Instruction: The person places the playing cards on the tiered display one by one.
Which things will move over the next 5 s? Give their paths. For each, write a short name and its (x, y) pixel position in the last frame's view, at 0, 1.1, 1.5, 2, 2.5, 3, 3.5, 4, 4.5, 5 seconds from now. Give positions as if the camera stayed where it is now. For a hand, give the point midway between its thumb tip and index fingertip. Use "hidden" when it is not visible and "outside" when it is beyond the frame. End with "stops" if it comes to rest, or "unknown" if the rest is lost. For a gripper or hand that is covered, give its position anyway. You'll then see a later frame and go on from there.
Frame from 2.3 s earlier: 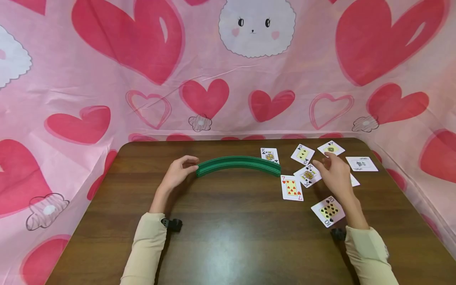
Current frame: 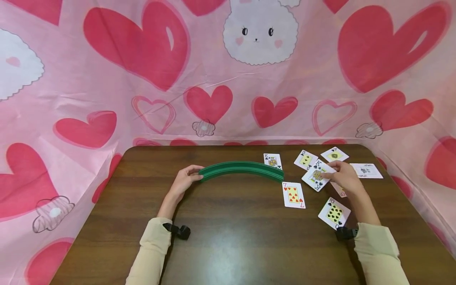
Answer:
king of spades playing card: (318, 175) (303, 148) (294, 144) (277, 139) (257, 137) (247, 140) (239, 143) (235, 145) (232, 147) (226, 150)
right hand: (326, 171) (316, 141) (307, 137) (290, 133) (270, 130) (258, 133) (250, 137) (246, 138) (241, 141) (233, 144)

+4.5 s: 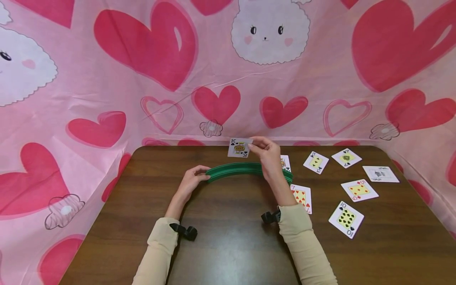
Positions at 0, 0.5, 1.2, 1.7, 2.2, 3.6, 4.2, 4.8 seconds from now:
king of spades playing card: (239, 148) (233, 151) (221, 160) (219, 161) stops
right hand: (248, 142) (241, 145) (228, 154) (225, 156) (224, 157) (223, 159) (228, 156) (248, 150)

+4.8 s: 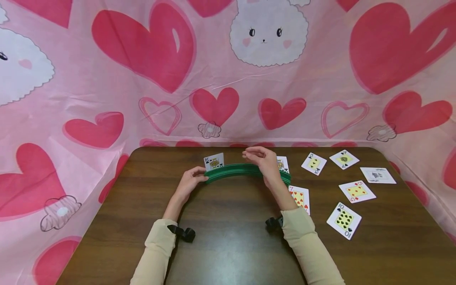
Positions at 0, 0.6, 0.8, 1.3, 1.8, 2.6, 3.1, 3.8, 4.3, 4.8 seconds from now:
three of clubs playing card: (313, 164) (313, 164) (313, 164) (313, 164) (313, 164) (312, 168) (311, 177) (314, 179) (314, 179) (336, 171)
right hand: (246, 151) (269, 143) (280, 142) (306, 148) (315, 152) (313, 166) (312, 174) (327, 187) (320, 185) (339, 175)

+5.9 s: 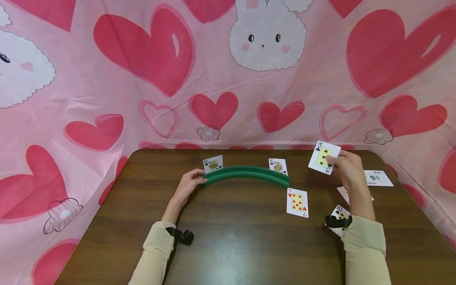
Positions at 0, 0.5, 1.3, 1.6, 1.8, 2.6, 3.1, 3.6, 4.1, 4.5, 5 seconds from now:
three of clubs playing card: (324, 158) (318, 155) (312, 150) (313, 149) (313, 146) (292, 142) (287, 136) (271, 140) (256, 146) (245, 152) (237, 157)
right hand: (330, 155) (324, 151) (320, 146) (322, 145) (323, 141) (301, 137) (296, 130) (283, 130) (268, 136) (254, 143) (244, 149)

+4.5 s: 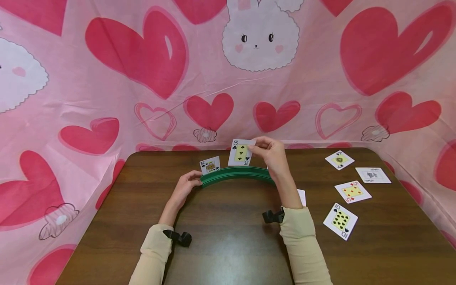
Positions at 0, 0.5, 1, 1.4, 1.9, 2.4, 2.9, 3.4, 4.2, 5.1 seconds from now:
three of clubs playing card: (241, 153) (233, 158) (227, 162) (222, 165) (219, 169) stops
right hand: (250, 143) (240, 150) (234, 153) (228, 159) (224, 163) (222, 166) (221, 167) (221, 167) (221, 169) (255, 154)

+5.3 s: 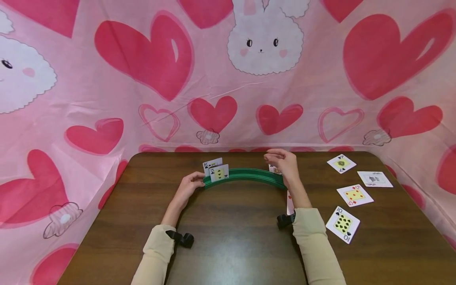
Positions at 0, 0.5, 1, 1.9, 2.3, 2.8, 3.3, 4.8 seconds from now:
king of clubs playing card: (274, 169) (274, 169) (277, 169) (295, 174) (303, 176) (302, 176) (298, 176) (312, 151)
right hand: (269, 153) (285, 154) (288, 168) unknown

